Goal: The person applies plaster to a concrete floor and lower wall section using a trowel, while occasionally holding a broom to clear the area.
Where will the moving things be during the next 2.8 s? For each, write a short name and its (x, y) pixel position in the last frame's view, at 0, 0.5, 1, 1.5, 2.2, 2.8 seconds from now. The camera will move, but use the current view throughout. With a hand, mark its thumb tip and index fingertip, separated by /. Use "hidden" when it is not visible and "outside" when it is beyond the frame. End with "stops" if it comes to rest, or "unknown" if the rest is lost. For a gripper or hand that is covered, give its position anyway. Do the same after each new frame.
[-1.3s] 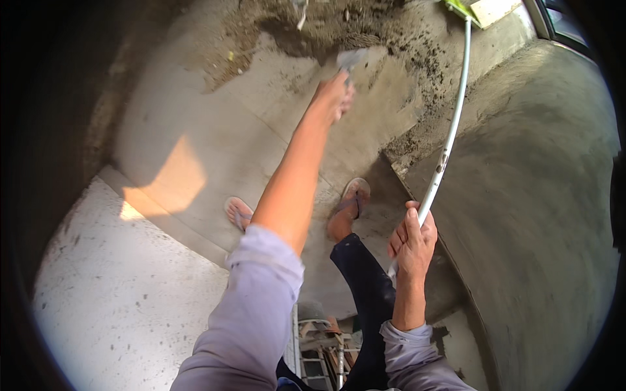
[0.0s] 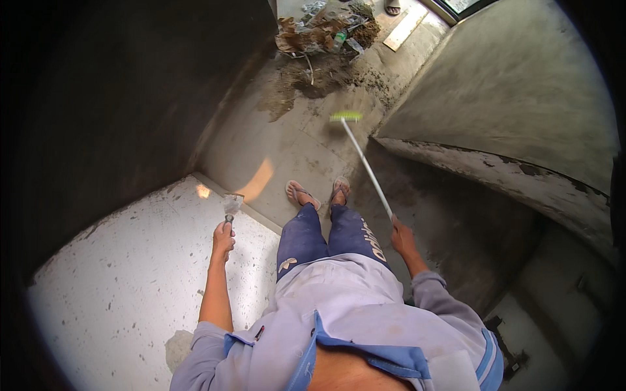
metal scraper trowel: (231, 210) (244, 222) (240, 236) (230, 219) (216, 89) (238, 101)
green broom with white handle: (368, 166) (357, 143) (348, 161) (321, 150) (361, 232) (331, 263)
left hand: (230, 224)/(233, 225) (243, 238)/(247, 236) (241, 252)/(244, 252) (230, 239)/(235, 241) (205, 98)/(198, 104) (223, 105)/(214, 110)
right hand: (393, 225)/(391, 213) (386, 195)/(384, 186) (379, 187)/(373, 178) (357, 186)/(352, 177) (336, 238)/(334, 240) (302, 264)/(302, 263)

